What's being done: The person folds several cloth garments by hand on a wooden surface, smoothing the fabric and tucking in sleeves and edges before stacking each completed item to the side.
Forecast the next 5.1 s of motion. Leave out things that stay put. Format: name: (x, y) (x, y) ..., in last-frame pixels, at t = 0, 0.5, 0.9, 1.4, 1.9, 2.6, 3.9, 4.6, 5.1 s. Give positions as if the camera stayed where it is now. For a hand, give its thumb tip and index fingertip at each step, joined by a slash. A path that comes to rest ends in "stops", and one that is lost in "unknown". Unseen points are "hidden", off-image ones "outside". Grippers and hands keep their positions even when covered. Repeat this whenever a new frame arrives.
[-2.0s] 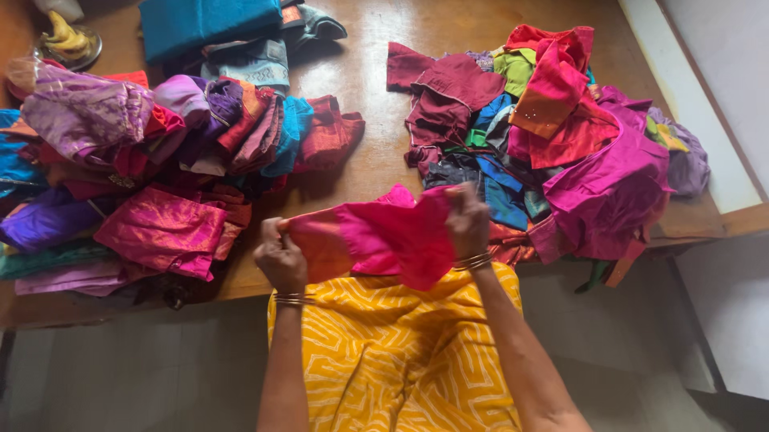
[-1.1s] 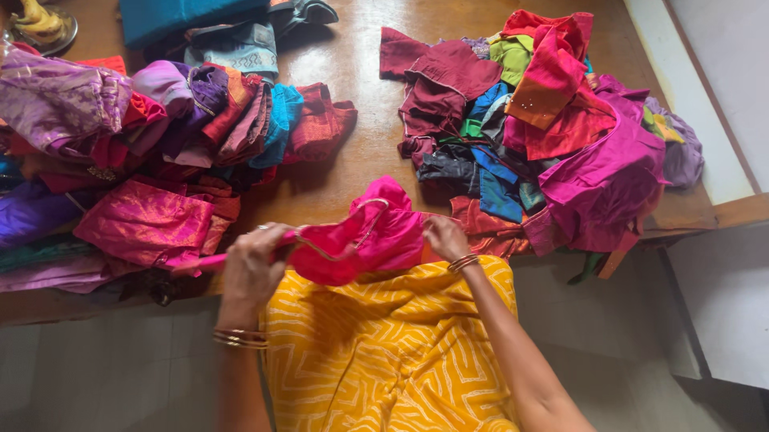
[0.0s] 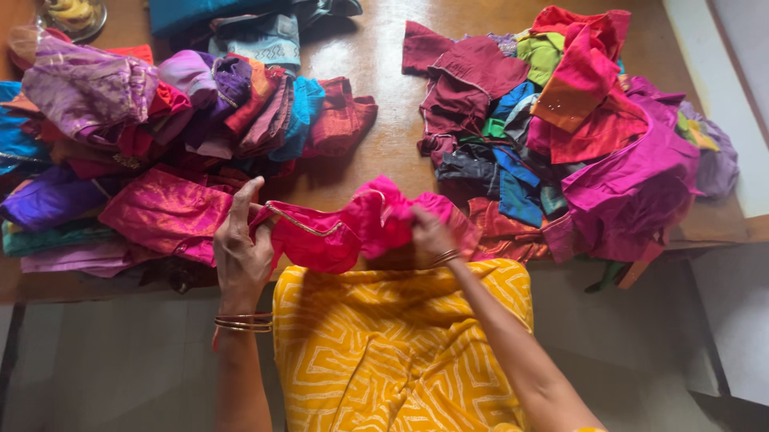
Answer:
bright pink blouse with orange cuffs: (356, 227) (408, 200) (442, 223) (413, 189) (416, 201) (415, 201) (415, 190) (414, 227) (406, 240)
left hand: (270, 219)/(266, 190) (362, 190)/(354, 173) (450, 183)/(437, 168) (379, 154)/(381, 154) (336, 159)/(332, 164) (348, 159)/(343, 159) (401, 190)/(401, 174) (422, 208)/(418, 194) (425, 207)/(424, 195)
right hand: (413, 226)/(404, 220) (490, 166)/(486, 142) (443, 208)/(440, 169) (506, 190)/(504, 182) (559, 170)/(553, 174) (561, 175)/(556, 173) (465, 168)/(464, 161) (432, 194)/(424, 184) (438, 211)/(442, 193)

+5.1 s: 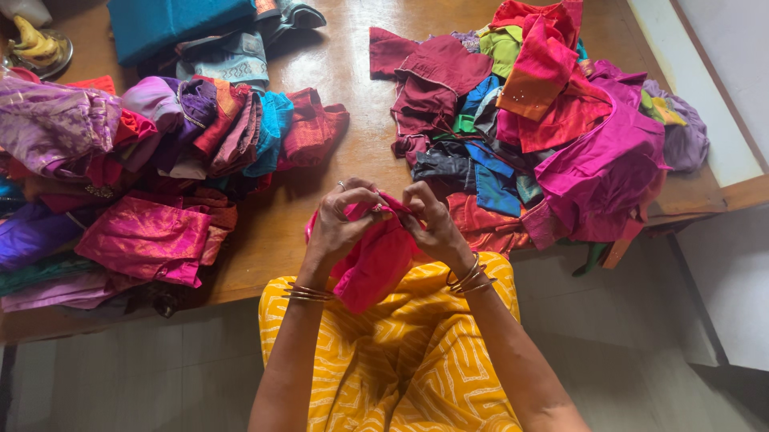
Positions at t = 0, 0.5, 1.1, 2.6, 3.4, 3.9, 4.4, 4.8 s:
bright pink blouse with orange cuffs: (373, 250) (372, 237) (367, 226) (394, 219) (390, 199) (400, 202) (423, 213) (404, 216)
left hand: (387, 216)/(384, 204) (383, 204)/(380, 193) (320, 177)/(316, 173) (340, 220)/(313, 204) (335, 237)/(331, 225) (414, 248)/(367, 208) (414, 235)/(411, 235) (373, 215)/(371, 203)
right hand: (404, 218)/(405, 200) (394, 241)/(401, 228) (443, 245)/(439, 239) (458, 158)/(457, 165) (506, 146)/(507, 144) (448, 153)/(453, 142) (459, 131)/(450, 104) (465, 214)/(463, 208)

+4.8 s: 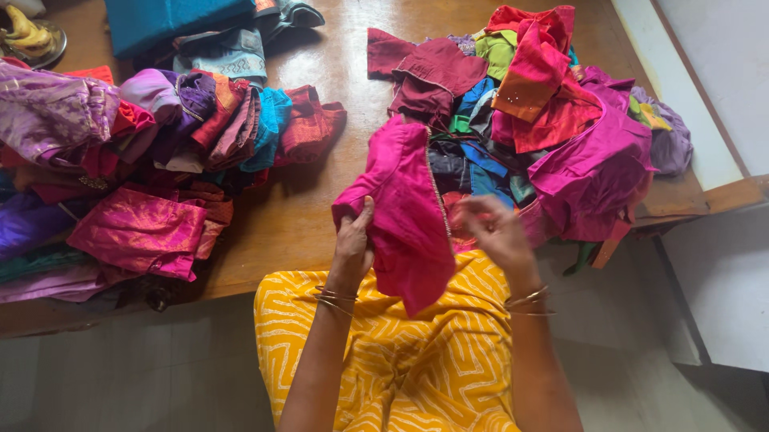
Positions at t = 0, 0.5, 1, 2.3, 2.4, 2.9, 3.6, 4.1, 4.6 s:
bright pink blouse with orange cuffs: (402, 214) (385, 206) (402, 232) (388, 210) (386, 224) (392, 252) (389, 285) (385, 286) (170, 228)
left hand: (371, 212)/(369, 200) (362, 210)/(358, 195) (385, 274)/(375, 237) (346, 217)/(360, 213) (354, 221)/(371, 215) (378, 264)/(376, 241) (371, 269)/(342, 215) (355, 280)/(359, 248) (161, 260)/(135, 250)
right hand: (464, 210)/(461, 204) (460, 201)/(455, 199) (459, 160)/(459, 163) (401, 234)/(386, 212) (393, 257)/(378, 234) (378, 281)/(377, 220) (395, 278)/(388, 250) (394, 269)/(381, 246) (421, 254)/(416, 241)

